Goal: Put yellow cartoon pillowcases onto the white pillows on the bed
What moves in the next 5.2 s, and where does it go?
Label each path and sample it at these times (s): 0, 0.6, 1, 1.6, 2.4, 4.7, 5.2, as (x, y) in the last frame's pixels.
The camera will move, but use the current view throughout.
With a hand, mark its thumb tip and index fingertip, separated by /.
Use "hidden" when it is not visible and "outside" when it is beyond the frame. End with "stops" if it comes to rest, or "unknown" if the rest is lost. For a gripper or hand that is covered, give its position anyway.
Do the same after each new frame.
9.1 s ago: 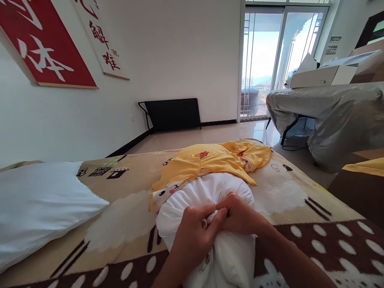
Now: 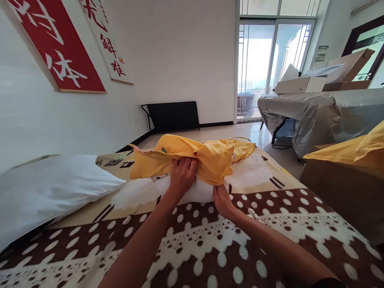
white pillow: (197, 190) (217, 149) (214, 125) (182, 157) (195, 134) (178, 159) (165, 167)
yellow rabbit pillowcase: (183, 158) (181, 104) (159, 65) (145, 110) (129, 110) (183, 197) (178, 201)
left hand: (193, 164)/(196, 162) (192, 108)/(199, 110) (187, 67)/(192, 65) (188, 107)/(191, 108) (173, 53)/(187, 31) unknown
right hand: (213, 186)/(210, 175) (179, 174)/(181, 145) (172, 143)/(160, 113) (196, 154)/(216, 127) (212, 86)/(206, 85) (219, 162)/(226, 163) (211, 159)/(213, 156)

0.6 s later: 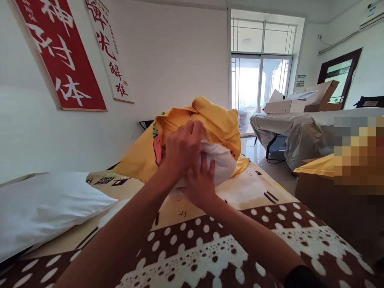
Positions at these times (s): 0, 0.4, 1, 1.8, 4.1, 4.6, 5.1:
white pillow: (213, 164) (210, 143) (181, 173) (193, 151) (177, 175) (163, 183) (161, 184)
yellow rabbit pillowcase: (183, 128) (169, 103) (152, 133) (144, 136) (180, 213) (174, 219) (176, 223)
left hand: (192, 131)/(197, 132) (189, 103)/(193, 101) (188, 130)/(190, 130) (180, 97)/(190, 82) unknown
right hand: (177, 189)/(180, 162) (172, 159)/(164, 135) (194, 169)/(212, 145) (208, 113)/(203, 111) (215, 177)/(222, 177) (208, 175)/(209, 172) (213, 178)/(219, 181)

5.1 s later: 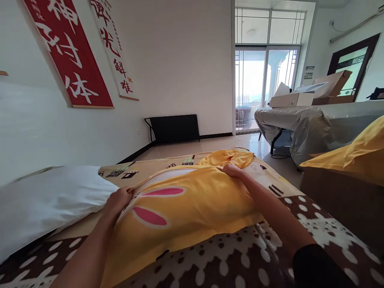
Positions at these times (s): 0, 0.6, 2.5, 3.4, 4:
white pillow: (168, 176) (179, 156) (216, 198) (215, 211) (206, 196)
yellow rabbit pillowcase: (183, 212) (177, 200) (193, 173) (199, 181) (194, 164)
left hand: (139, 188)/(136, 194) (110, 145)/(114, 147) (200, 192)/(200, 197) (183, 177)/(176, 168) (162, 144)/(151, 144)
right hand: (218, 171)/(224, 174) (234, 146)/(230, 141) (244, 181)/(240, 182) (227, 164)/(232, 158) (235, 143)/(240, 138)

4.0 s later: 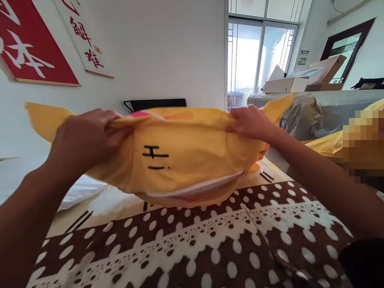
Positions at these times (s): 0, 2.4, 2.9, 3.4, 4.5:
white pillow: (195, 190) hidden (186, 150) (180, 174) hidden
yellow rabbit pillowcase: (180, 154) hidden (195, 193) (203, 199) (187, 183)

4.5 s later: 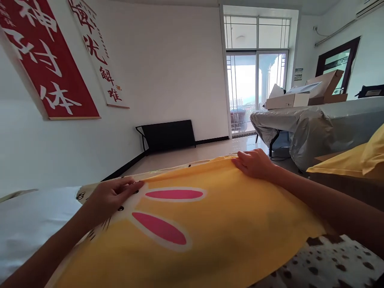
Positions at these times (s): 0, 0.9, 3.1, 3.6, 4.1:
white pillow: hidden (195, 189) hidden (220, 232) (221, 264)
yellow rabbit pillowcase: (198, 224) (209, 232) (184, 230) (184, 177) (200, 211)
left hand: (143, 184)/(129, 198) (173, 191)/(174, 192) unknown
right hand: (234, 159)/(241, 162) (230, 175)/(229, 177) (281, 145)/(279, 146) (289, 105)/(287, 109) (291, 130)/(290, 128)

